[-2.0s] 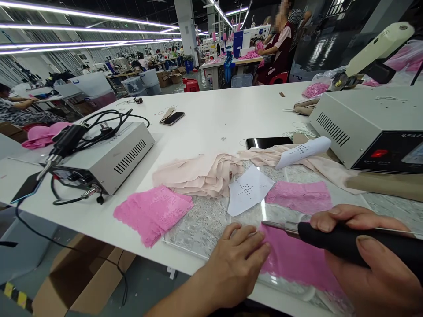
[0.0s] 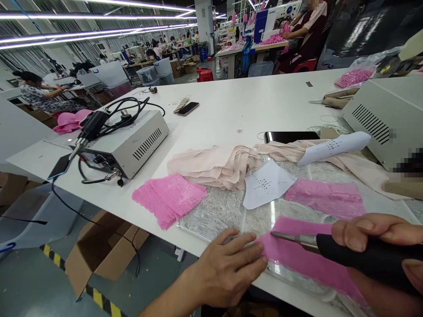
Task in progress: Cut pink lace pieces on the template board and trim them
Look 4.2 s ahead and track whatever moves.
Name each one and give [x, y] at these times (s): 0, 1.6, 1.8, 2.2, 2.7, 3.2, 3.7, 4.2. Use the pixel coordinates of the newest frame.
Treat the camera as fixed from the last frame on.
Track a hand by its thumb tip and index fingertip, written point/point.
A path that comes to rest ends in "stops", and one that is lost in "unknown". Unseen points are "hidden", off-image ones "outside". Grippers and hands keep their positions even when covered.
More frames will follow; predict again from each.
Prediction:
left hand: [253, 275]/[266, 262] [337, 260]/[346, 252] [349, 261]/[355, 251] [372, 276]/[363, 251] [362, 279]/[359, 247] [369, 279]/[362, 249] [370, 280]/[363, 250] [296, 247]/[307, 232]

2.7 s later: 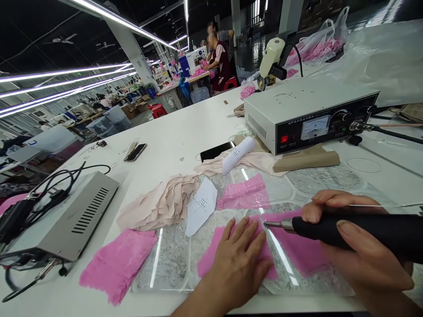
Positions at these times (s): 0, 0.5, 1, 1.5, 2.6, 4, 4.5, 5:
black-handled heat tool with metal tip: [332, 229] [323, 223] [325, 223] [304, 227] [285, 229] [338, 240] [334, 240] [340, 243]
left hand: [271, 262]/[266, 234] [271, 262]/[267, 236] [272, 261]/[268, 236] [226, 261]/[231, 241] [227, 262]/[229, 244] [270, 268]/[273, 252] [270, 269]/[274, 252] [275, 286]/[277, 270]
right hand: [333, 219]/[335, 208] [325, 214]/[327, 204] [316, 211]/[322, 210] [306, 219]/[313, 212] [290, 222]/[296, 213] [361, 232]/[358, 220] [348, 231]/[349, 224] [356, 235]/[358, 228]

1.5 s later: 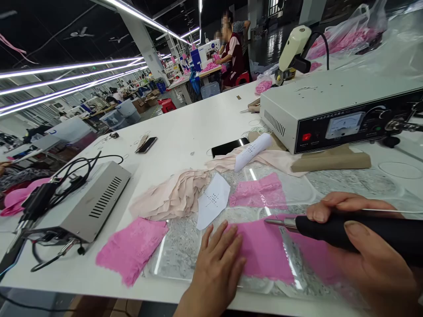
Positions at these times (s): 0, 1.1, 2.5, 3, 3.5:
black-handled heat tool with metal tip: [334, 230] [310, 230] [376, 247] [371, 247] [378, 251]
left hand: [239, 256]/[244, 238] [239, 258]/[241, 240] [286, 268]/[290, 253] [287, 270]/[290, 253] [292, 288]/[294, 271]
right hand: [337, 221]/[347, 214] [316, 224]/[325, 215] [407, 242]/[405, 228] [389, 239]/[392, 231] [399, 244]/[403, 237]

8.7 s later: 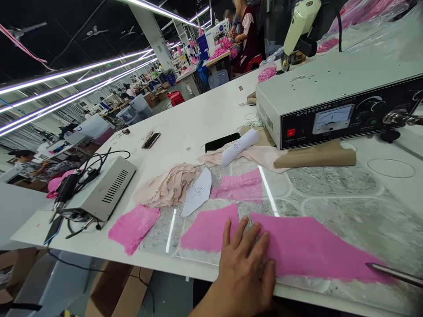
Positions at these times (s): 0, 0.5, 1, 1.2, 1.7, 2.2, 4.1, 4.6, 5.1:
black-handled heat tool with metal tip: hidden hidden [305, 223] [301, 223] [298, 222] [304, 220] [322, 256] [386, 260] outside
left hand: [264, 261]/[270, 236] [273, 264]/[270, 236] [274, 263]/[271, 236] [274, 264]/[270, 236] [272, 263]/[270, 236] [271, 272]/[273, 254] [270, 302]/[276, 276] [261, 297]/[270, 276] [299, 250]/[312, 238]

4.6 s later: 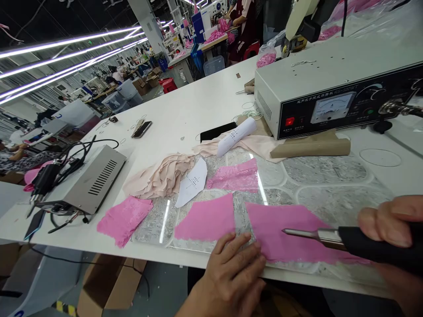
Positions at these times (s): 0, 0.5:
black-handled heat tool with metal tip: [380, 244] outside
left hand: [255, 282]/[264, 262] [293, 237]/[306, 225]

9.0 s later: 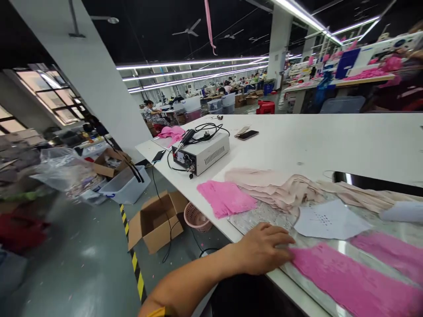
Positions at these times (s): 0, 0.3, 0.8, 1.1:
pink lace piece: [347, 284] [323, 262] [260, 197] [262, 197]
pink lace piece: [347, 281] [327, 261] [265, 195] [267, 196]
left hand: [290, 260]/[289, 260] [285, 241]/[286, 243] [228, 181]/[232, 185] [234, 178]/[238, 181]

